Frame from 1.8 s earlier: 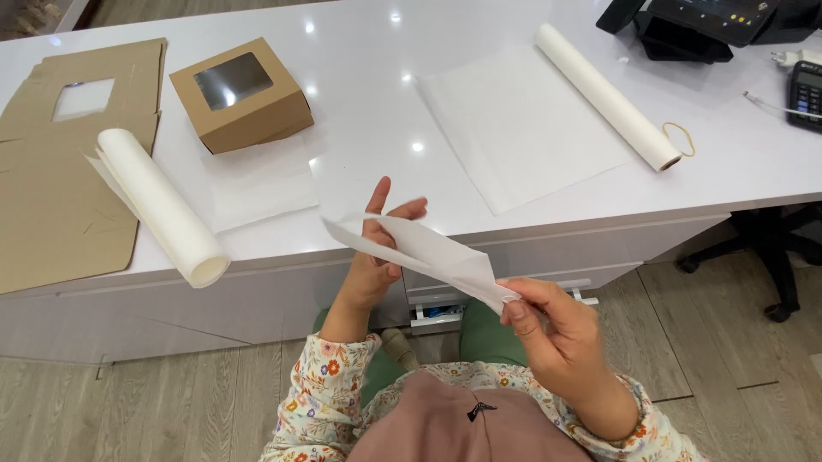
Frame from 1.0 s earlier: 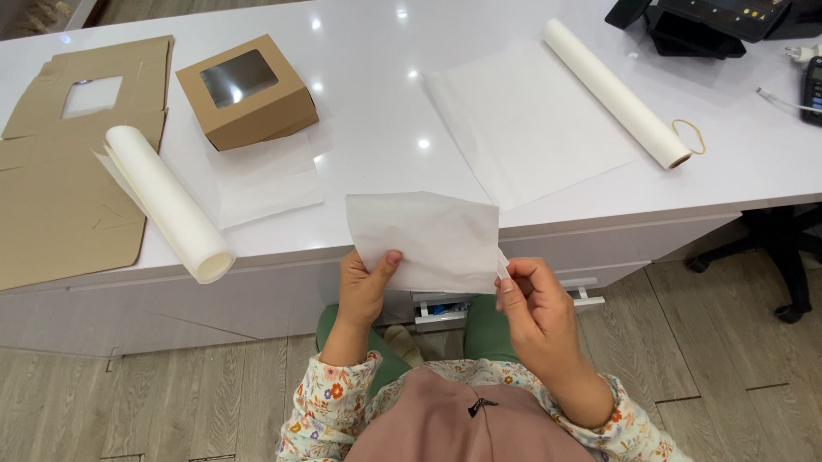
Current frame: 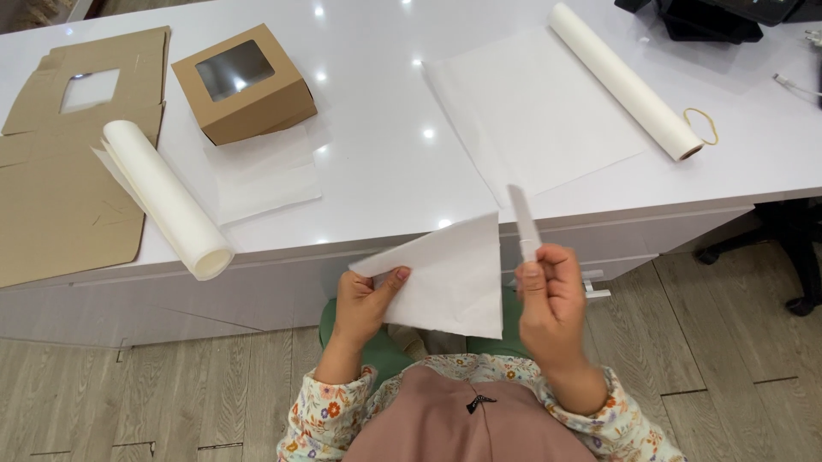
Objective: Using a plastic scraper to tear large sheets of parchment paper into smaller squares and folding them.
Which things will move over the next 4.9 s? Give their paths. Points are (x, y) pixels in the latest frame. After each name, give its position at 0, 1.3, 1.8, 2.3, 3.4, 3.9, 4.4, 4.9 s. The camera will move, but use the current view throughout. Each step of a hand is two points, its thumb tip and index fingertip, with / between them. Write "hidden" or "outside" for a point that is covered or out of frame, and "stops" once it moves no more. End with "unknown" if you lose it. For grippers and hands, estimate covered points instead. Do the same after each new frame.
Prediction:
small parchment paper square: (443, 276) (262, 188) (252, 190) stops
thin white scraper strip: (527, 235) (545, 157) (573, 148) (572, 146) (642, 133) (654, 131) (642, 100) (667, 102)
long parchment roll with unrolled sheet: (624, 81) (624, 81) (624, 81) (624, 81) (643, 61) (656, 46) (651, 37) (638, 39)
left hand: (407, 268)/(405, 264) (298, 190)/(272, 161) (400, 187)/(386, 152) (502, 210)/(489, 173) (523, 238)/(515, 235) (404, 158)/(440, 132) (407, 143)/(408, 132) (444, 77)/(464, 86)
right hand: (534, 264)/(528, 259) (565, 163)/(558, 161) (589, 162)/(588, 156) (590, 163)/(588, 153) (561, 258)/(543, 235) (581, 249)/(582, 198) (573, 204)/(563, 202) (634, 186)/(624, 188)

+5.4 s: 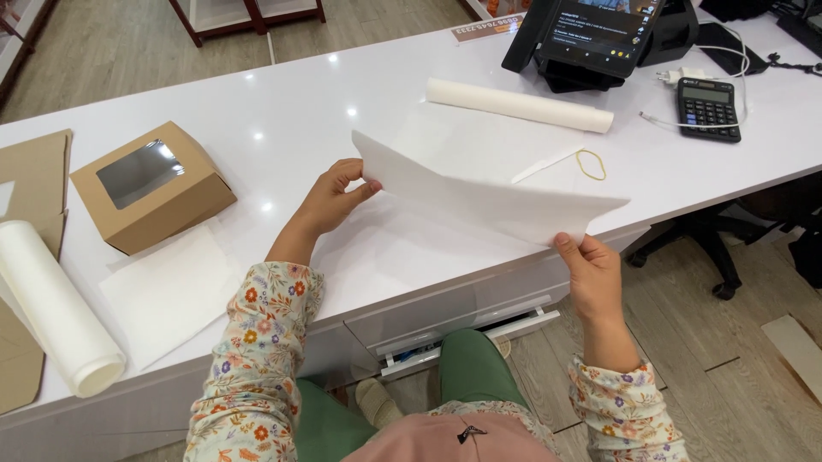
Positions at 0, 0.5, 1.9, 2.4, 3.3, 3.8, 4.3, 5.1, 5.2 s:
left hand: (384, 185)/(386, 180) (377, 178)/(372, 187) (424, 186)/(388, 160) unknown
right hand: (560, 232)/(555, 233) (534, 250)/(543, 252) (509, 201)/(501, 187) (541, 199)/(510, 191) (542, 196)/(515, 182) (437, 253)/(433, 232) (437, 255)/(434, 235) (373, 188)/(354, 170) (365, 189)/(350, 174)

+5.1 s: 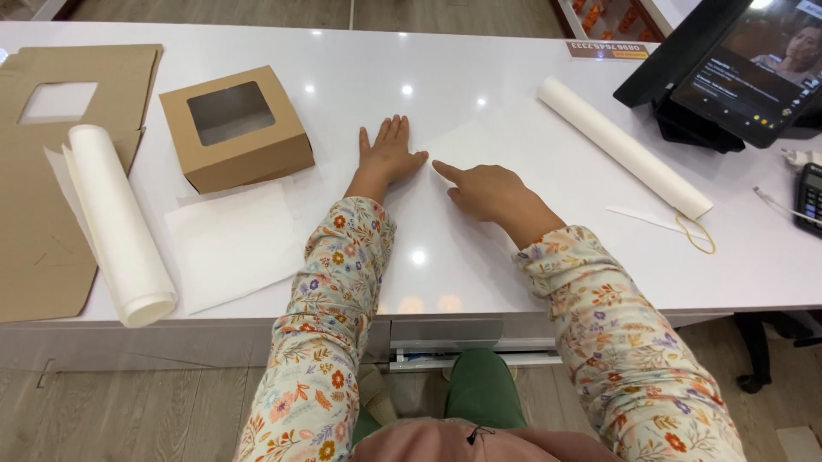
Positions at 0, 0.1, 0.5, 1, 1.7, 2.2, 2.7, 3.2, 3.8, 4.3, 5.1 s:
thin white scraper strip: (655, 221) (655, 221) (655, 221) (655, 221) (655, 221) (655, 221) (655, 221) (655, 221) (630, 227) (619, 166) (514, 131)
long parchment roll with unrolled sheet: (624, 148) (624, 148) (624, 148) (624, 148) (624, 148) (624, 148) (624, 148) (624, 148) (624, 148) (618, 144) (663, 162)
yellow rubber band: (695, 232) (695, 232) (695, 232) (695, 232) (695, 232) (695, 232) (695, 232) (695, 232) (698, 236) (701, 239) (692, 249)
long rectangular parchment piece: hidden hidden hidden hidden hidden hidden hidden hidden (439, 245) (430, 234) (405, 187)
left hand: (424, 152)/(404, 120) (423, 151)/(403, 121) (421, 151)/(401, 119) (419, 148)/(399, 116) (416, 143)/(396, 115) (510, 175)/(513, 143) (538, 186)/(554, 181) (520, 193)/(539, 199) (480, 265)/(492, 230) (499, 228)/(464, 189) (357, 118)/(334, 108)
right hand: (458, 192)/(441, 167) (449, 191)/(435, 170) (474, 217)/(459, 197) (529, 291)/(510, 258) (560, 333)/(541, 293) (558, 333)/(541, 297) (554, 333)/(539, 301) (608, 301)/(594, 272) (647, 232)/(640, 231) (633, 169)/(634, 169) (527, 147)/(520, 146)

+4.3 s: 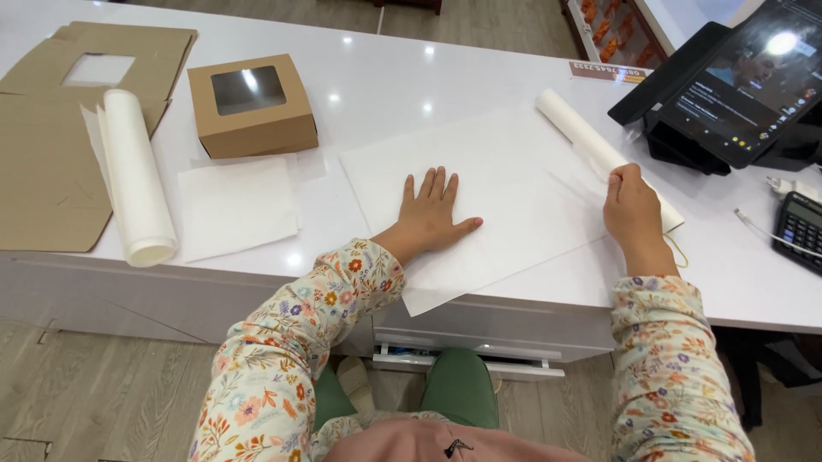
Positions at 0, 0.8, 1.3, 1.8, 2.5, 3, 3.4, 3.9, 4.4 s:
thin white scraper strip: (604, 176) (507, 133) (444, 140) stops
long parchment roll with unrolled sheet: (605, 157) (646, 176) (641, 170) stops
yellow rubber band: (676, 252) (665, 258) (659, 252) stops
long rectangular parchment piece: (417, 218) (403, 180) stops
left hand: (480, 217)/(454, 182) (365, 111)/(345, 100) (363, 110)/(357, 116) (360, 111)/(356, 116) (359, 111)/(356, 115) (359, 111)/(355, 116) (360, 110)/(355, 115) (359, 110)/(355, 115) (367, 96)/(366, 97)
right hand: (615, 179)/(616, 180) (516, 148)/(511, 148) (444, 134)/(442, 115) (446, 133)/(441, 118) (445, 125)/(442, 115) stops

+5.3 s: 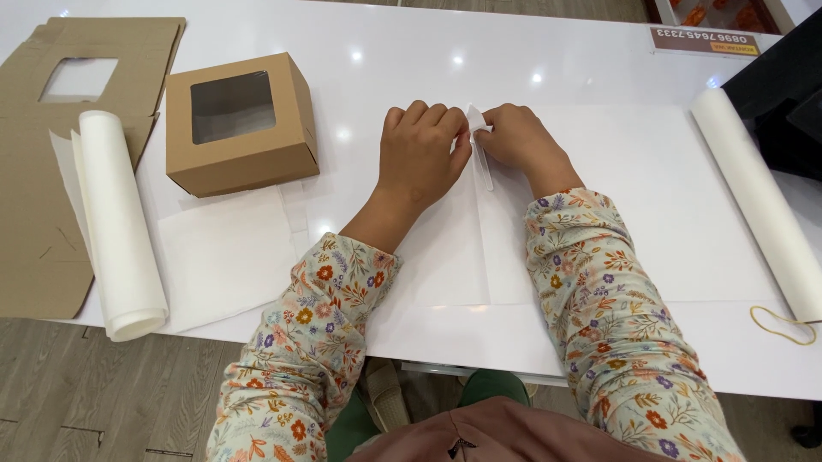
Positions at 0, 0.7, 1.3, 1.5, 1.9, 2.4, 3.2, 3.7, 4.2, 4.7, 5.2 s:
thin white scraper strip: (483, 157) (488, 167) (486, 177) (487, 177) (487, 178) (484, 178) (484, 178) (485, 178) (486, 178) (492, 205) (489, 206)
long rectangular parchment piece: (443, 225) (426, 206) (424, 205) (424, 205) (425, 206) (426, 205) (429, 205) (434, 194) (433, 201) (427, 205) (426, 207)
left hand: (462, 130)/(458, 135) (392, 139)/(380, 134) (385, 134)/(378, 137) (385, 134)/(378, 136) (382, 134)/(378, 139) (381, 135)/(377, 138) (380, 135)/(374, 147) (374, 153)/(372, 164) (396, 151)/(380, 180) (376, 165)/(371, 174) (374, 166)/(370, 175)
right hand: (483, 135)/(480, 125) (490, 144)/(482, 128) (487, 152)/(479, 135) (485, 154)/(478, 135) (486, 154)/(479, 136) (484, 154)/(479, 136) (485, 153)/(480, 137) (485, 153)/(480, 137) (488, 155)/(481, 138) (491, 183)/(483, 164) (488, 183)/(481, 165)

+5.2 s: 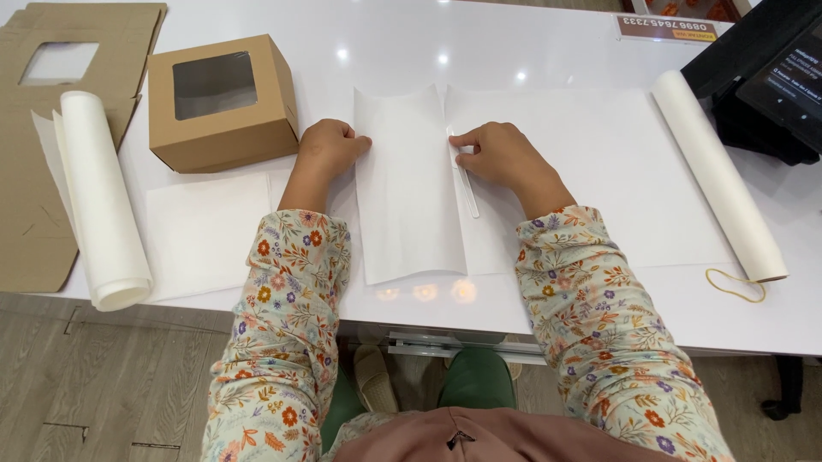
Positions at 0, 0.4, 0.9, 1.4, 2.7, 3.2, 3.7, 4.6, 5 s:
small parchment paper square: (208, 236) (208, 236) (214, 250) (218, 253) (218, 253) (218, 264) (214, 269) (217, 279) (220, 293)
thin white scraper strip: (465, 180) (465, 181) (465, 181) (470, 197) (470, 217) (467, 201) (468, 217) (474, 244) (475, 243)
long rectangular parchment piece: (407, 185) (411, 179) (409, 167) (406, 185) (406, 185) (401, 170) (393, 174) (403, 190) (397, 197)
left hand: (356, 145)/(352, 154) (364, 158)/(356, 167) (364, 184)/(358, 195) (367, 176)/(357, 190) (362, 184)/(355, 196) (369, 208)/(365, 215) (364, 200)/(359, 213) (369, 215)/(360, 230) (377, 240)/(366, 258)
right hand: (464, 157)/(457, 141) (466, 158)/(459, 142) (464, 157)/(459, 143) (471, 173)/(462, 155) (468, 190)/(462, 174) (470, 190)/(463, 174) (470, 188)/(463, 174) (475, 216)/(467, 198) (476, 215)/(468, 197)

